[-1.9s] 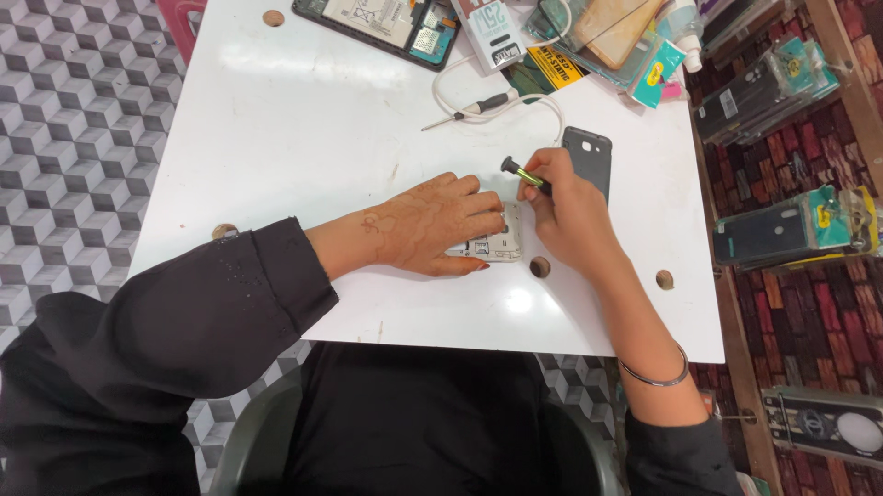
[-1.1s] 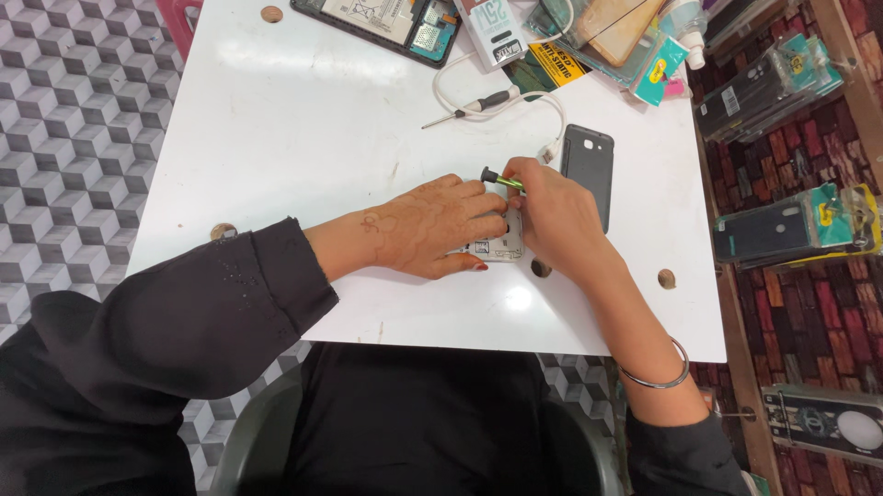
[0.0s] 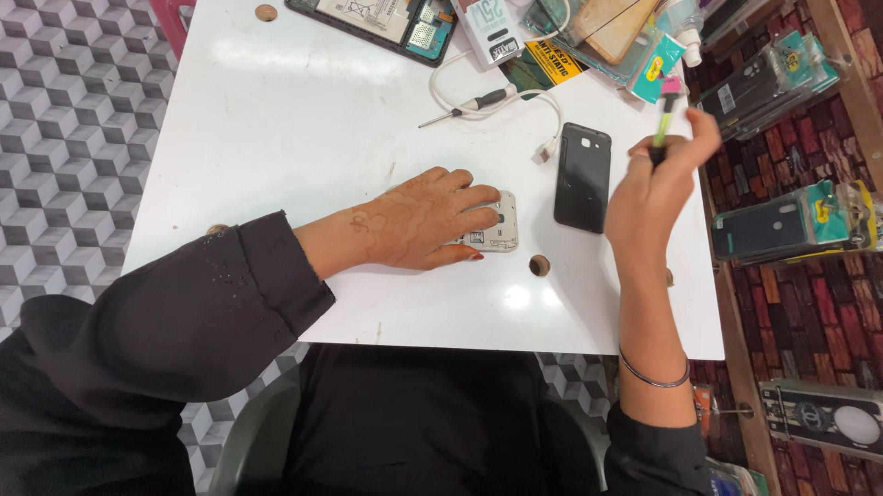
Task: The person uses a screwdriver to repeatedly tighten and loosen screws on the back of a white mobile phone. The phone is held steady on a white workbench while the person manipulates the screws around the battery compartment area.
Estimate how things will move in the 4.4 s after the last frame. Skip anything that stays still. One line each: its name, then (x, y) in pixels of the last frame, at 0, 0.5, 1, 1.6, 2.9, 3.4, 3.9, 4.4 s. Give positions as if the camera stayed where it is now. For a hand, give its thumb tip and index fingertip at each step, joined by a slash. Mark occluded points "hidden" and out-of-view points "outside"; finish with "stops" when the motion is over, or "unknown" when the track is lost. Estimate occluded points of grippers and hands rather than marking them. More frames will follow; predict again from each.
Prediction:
green and black screwdriver: (661, 141) (594, 162) (549, 170) (543, 170) (536, 174) (533, 176) (544, 172) (541, 170)
left hand: (475, 262)/(490, 226) (472, 257)/(469, 227) (474, 258)/(467, 225) (474, 258)/(469, 223) (474, 258)/(477, 222) (472, 257)/(473, 223) (466, 256)/(469, 211) (466, 259)/(469, 221)
right hand: (645, 157)/(687, 114) (563, 184)/(644, 121) (517, 194)/(587, 129) (508, 197)/(575, 134) (523, 191)/(567, 146) (519, 191)/(571, 144) (530, 183)/(584, 138) (534, 179)/(582, 137)

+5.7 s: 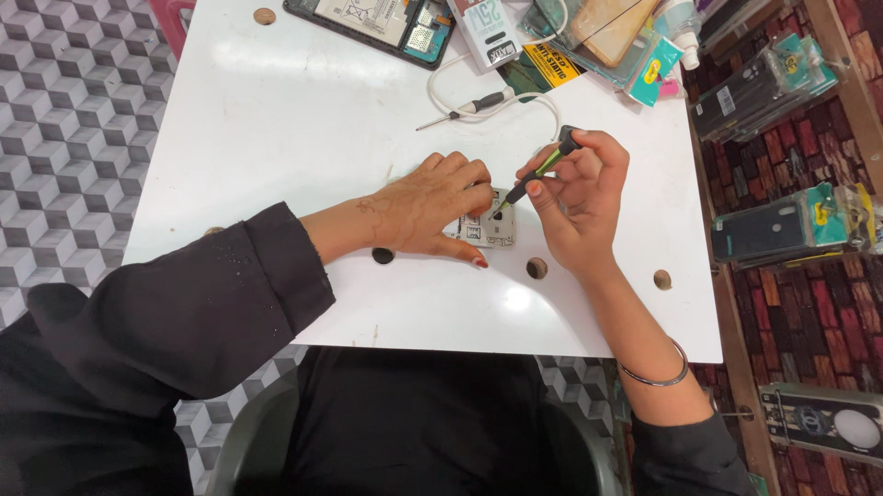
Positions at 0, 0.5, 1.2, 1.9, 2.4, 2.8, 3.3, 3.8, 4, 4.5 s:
left hand: (481, 272)/(471, 225) (464, 270)/(464, 222) (453, 262)/(464, 228) (455, 260)/(464, 227) (458, 263)/(475, 234) (463, 267)/(468, 236) (463, 269)/(439, 226) (458, 274)/(421, 232) stops
right hand: (530, 181)/(574, 136) (527, 184)/(571, 137) (530, 185)/(574, 138) (528, 185)/(571, 136) (527, 185)/(571, 136) (523, 187)/(568, 138) (516, 193)/(561, 144) (520, 193)/(553, 140) (499, 203)/(544, 142) (499, 203)/(547, 138)

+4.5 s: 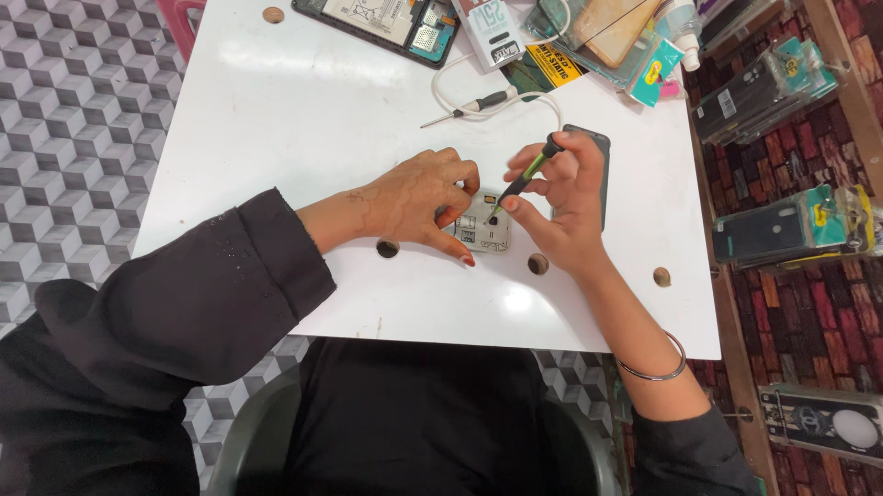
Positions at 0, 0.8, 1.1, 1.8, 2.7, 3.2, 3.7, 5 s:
left hand: (464, 269)/(425, 229) (470, 259)/(428, 224) (471, 258)/(444, 220) (473, 255)/(482, 186) (482, 250)/(477, 203) stops
right hand: (505, 201)/(555, 137) (525, 181)/(579, 131) (512, 196)/(567, 145) (524, 184)/(580, 142) (527, 186)/(573, 145) (532, 178)/(581, 137) (530, 179)/(583, 141) (538, 183)/(582, 144)

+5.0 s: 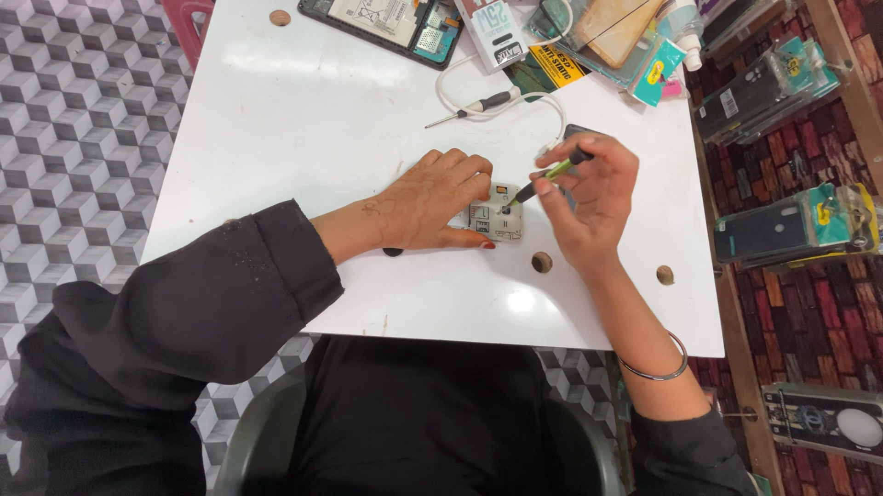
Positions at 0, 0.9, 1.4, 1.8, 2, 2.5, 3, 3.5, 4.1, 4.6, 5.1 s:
left hand: (483, 251)/(477, 206) (477, 252)/(477, 206) (478, 252)/(473, 208) (477, 251)/(474, 208) (477, 252)/(474, 208) (477, 251)/(474, 207) (478, 253)/(475, 208) (477, 251)/(476, 208) (479, 252)/(489, 212) (479, 251)/(489, 213) (474, 254)/(487, 222)

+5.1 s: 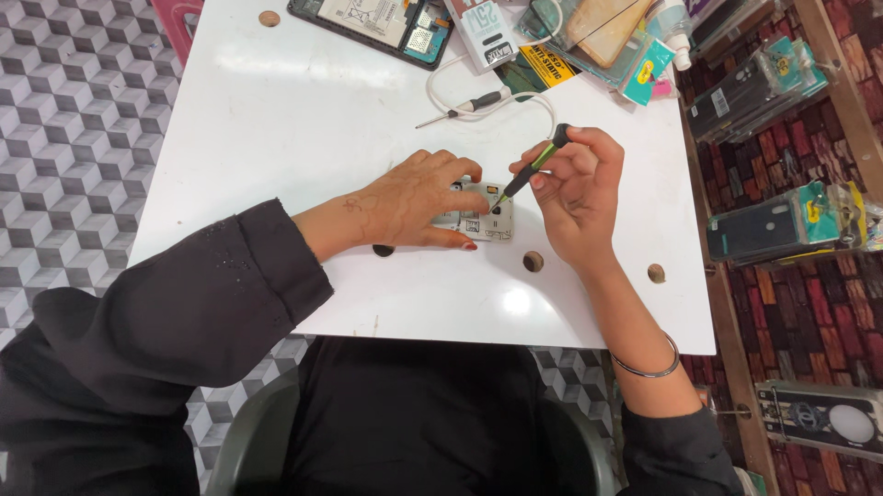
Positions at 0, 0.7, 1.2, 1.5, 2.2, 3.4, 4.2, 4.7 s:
green and black screwdriver: (531, 168) (530, 168) (533, 174) (534, 170) (545, 160) (499, 202) (545, 161) (544, 171)
left hand: (466, 253)/(479, 221) (467, 252)/(482, 225) (467, 253)/(482, 224) (467, 253)/(484, 224) (470, 253)/(488, 219) (473, 252)/(462, 193) (472, 255)/(488, 225) (473, 255)/(490, 226)
right hand: (534, 175)/(569, 133) (517, 189)/(565, 134) (523, 187)/(572, 146) (533, 178)/(575, 135) (538, 175)/(579, 117) (511, 222)/(495, 189) (507, 198)/(584, 119) (508, 197)/(575, 137)

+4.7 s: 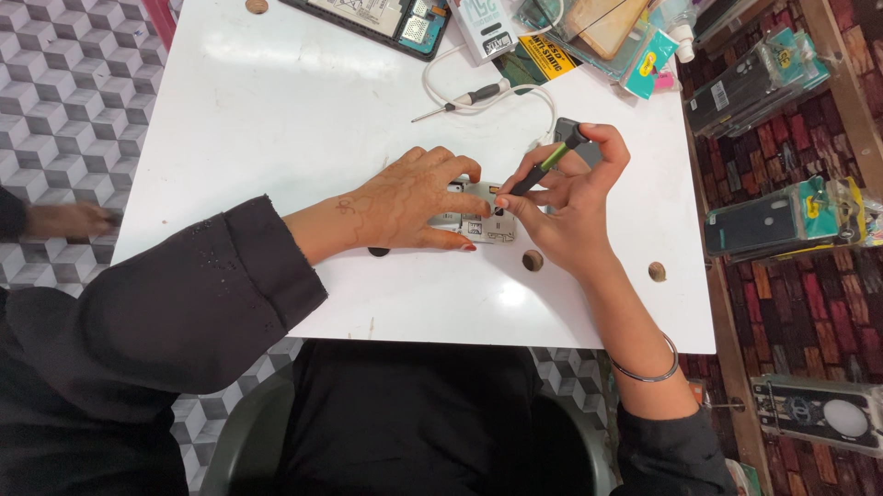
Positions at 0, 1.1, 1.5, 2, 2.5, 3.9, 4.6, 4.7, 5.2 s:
green and black screwdriver: (541, 168) (538, 175) (542, 170) (534, 168) (536, 166) (502, 200) (594, 170) (594, 173) (541, 185)
white phone without back cover: (461, 214) (462, 213) (461, 213) (462, 213) (461, 212) (457, 210) (476, 204) stops
left hand: (468, 255)/(485, 224) (468, 253)/(484, 222) (470, 253)/(483, 224) (470, 254)/(485, 225) (470, 254)/(484, 224) (413, 262)/(435, 176) (446, 255)/(466, 153) (449, 258)/(468, 153) (473, 241)/(480, 162)
right hand: (503, 195)/(573, 134) (532, 186)/(573, 146) (536, 176)/(584, 138) (540, 175)/(573, 130) (537, 177)/(585, 120) (506, 217)/(497, 190) (592, 182)/(597, 149) (580, 177)/(597, 154) (527, 190)/(538, 160)

